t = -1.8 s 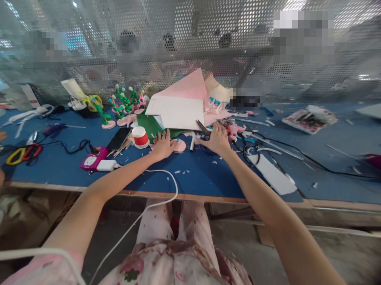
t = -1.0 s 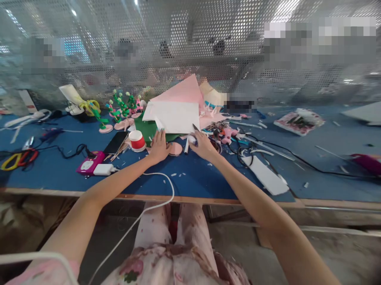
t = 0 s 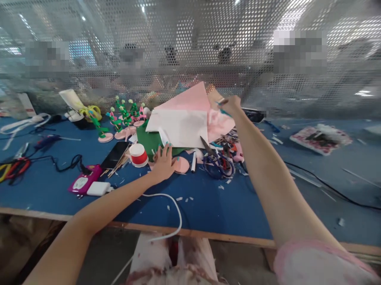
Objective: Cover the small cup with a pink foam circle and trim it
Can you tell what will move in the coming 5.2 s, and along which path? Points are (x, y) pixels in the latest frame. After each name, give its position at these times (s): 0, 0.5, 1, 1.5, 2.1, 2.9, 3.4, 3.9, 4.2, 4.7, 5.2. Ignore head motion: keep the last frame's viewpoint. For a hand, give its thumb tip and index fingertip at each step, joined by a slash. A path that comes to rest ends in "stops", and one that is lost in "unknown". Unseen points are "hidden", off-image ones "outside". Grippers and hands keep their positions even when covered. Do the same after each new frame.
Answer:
blue ribbon strip: (221, 103) (186, 142) (185, 163) (193, 162) (184, 147) (194, 159) (184, 177) (188, 168) (189, 165) (187, 168) (188, 169)
left hand: (177, 160)/(171, 147) (178, 154)/(171, 135) (183, 175)/(186, 175) (182, 170)/(184, 172) (169, 148)/(165, 149) (187, 171)/(182, 156) (188, 180)/(195, 178) (183, 165)/(185, 168) (186, 168)/(184, 174) (189, 169)/(183, 176) (189, 170)/(184, 174)
right hand: (218, 95)/(217, 99) (190, 146)/(185, 144) (188, 165)/(180, 159) (196, 148)/(190, 151) (209, 145)/(207, 139) (206, 148)/(198, 149) (198, 150)/(191, 156) (198, 150)/(195, 156) (186, 157)/(192, 165) (184, 168)/(188, 173) (184, 160)/(187, 165)

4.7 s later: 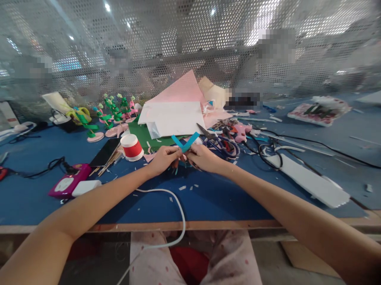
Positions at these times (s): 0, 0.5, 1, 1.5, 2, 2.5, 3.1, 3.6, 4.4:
blue ribbon strip: (185, 147) (186, 147) (189, 140) (190, 146) (192, 145) (176, 143) (171, 145) (170, 146) (176, 144)
left hand: (188, 150)/(183, 162) (188, 152)/(184, 161) (182, 146)/(183, 155) (172, 140)/(173, 133) (182, 145)/(180, 145) (175, 141)/(169, 144) (172, 137)/(168, 140) (173, 135)/(175, 143) (176, 139)/(176, 143)
right hand: (183, 155)/(188, 158) (181, 143)/(185, 149) (189, 134)/(191, 140) (197, 129)/(195, 134) (196, 132)/(194, 139) (198, 129)/(191, 125) (195, 128)/(194, 140) (200, 123)/(198, 133) (197, 128)/(194, 132)

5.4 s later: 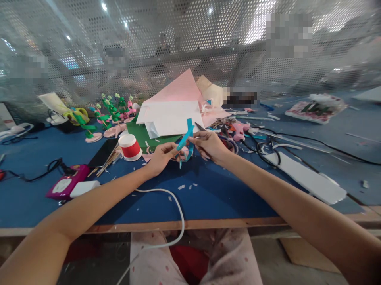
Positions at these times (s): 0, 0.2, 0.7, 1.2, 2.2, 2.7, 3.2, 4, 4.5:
blue ribbon strip: (186, 141) (187, 146) (183, 145) (183, 147) (180, 152) (181, 150) (181, 148) (181, 149) (180, 145)
left hand: (182, 148)/(180, 154) (186, 151)/(182, 157) (184, 148)/(178, 155) (182, 149)/(177, 148) (174, 139)/(170, 140) (171, 138)/(166, 140) (185, 155)/(181, 145) (182, 151)/(179, 144) (178, 146)/(176, 142)
right hand: (184, 139)/(191, 141) (182, 147)/(188, 147) (185, 141)/(187, 151) (180, 145)/(184, 154) (179, 143)/(185, 154) (179, 147)/(181, 152) (180, 146)/(180, 146) (179, 146)/(193, 135) (185, 138)/(188, 140)

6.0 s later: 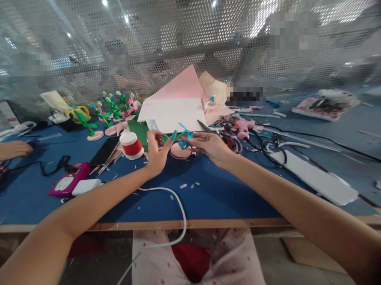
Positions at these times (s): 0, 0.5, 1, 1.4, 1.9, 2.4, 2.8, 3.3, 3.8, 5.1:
blue ribbon strip: (183, 139) (185, 140) (187, 139) (190, 136) stops
left hand: (171, 137)/(164, 136) (184, 145)/(183, 147) (185, 146)/(181, 151) (180, 141)/(180, 143) (181, 141)/(174, 143) (181, 142)/(176, 135) (182, 142)/(183, 142) (189, 153)/(187, 139) (189, 151)/(183, 141) (185, 145)/(184, 139)
right hand: (184, 140)/(188, 138) (183, 147)/(182, 141) (191, 130)/(193, 135) (194, 127)/(201, 133) (196, 125)/(197, 127) (186, 138)/(191, 138) (188, 133)/(187, 136) (184, 143)/(189, 143) (183, 141)/(188, 143) (185, 137)/(191, 142)

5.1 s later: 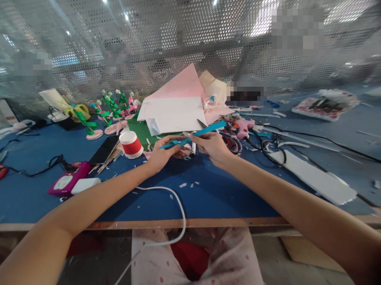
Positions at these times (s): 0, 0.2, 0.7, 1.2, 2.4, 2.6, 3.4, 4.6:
blue ribbon strip: (190, 138) (192, 137) (192, 133) (185, 151) (178, 160) (180, 160) (173, 154) (176, 153)
left hand: (185, 144)/(184, 138) (183, 142)/(180, 138) (172, 133)/(169, 135) (176, 136)/(174, 143) (188, 149)/(185, 147) (189, 149)/(184, 147) (182, 142)/(179, 142) (186, 149)/(182, 142)

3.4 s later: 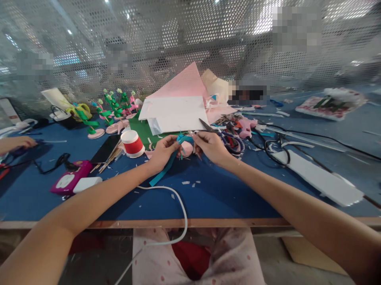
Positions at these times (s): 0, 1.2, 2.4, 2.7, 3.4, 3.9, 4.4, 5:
blue ribbon strip: (175, 154) (177, 152) (178, 160) (178, 158) (182, 160) (182, 157) (183, 151) (183, 151)
left hand: (184, 141)/(181, 141) (188, 148)/(183, 141) (194, 157)/(190, 150) (193, 159)/(190, 151) (193, 160)/(190, 153) (194, 157)/(191, 153) (191, 152)/(187, 145) (189, 153)/(183, 144)
right hand: (190, 132)/(196, 149) (182, 141)/(192, 150) (184, 147)/(198, 149) (183, 151)/(198, 153) (181, 147)/(198, 154) (184, 141)/(198, 151) (198, 123)/(202, 142) (182, 143)/(197, 153)

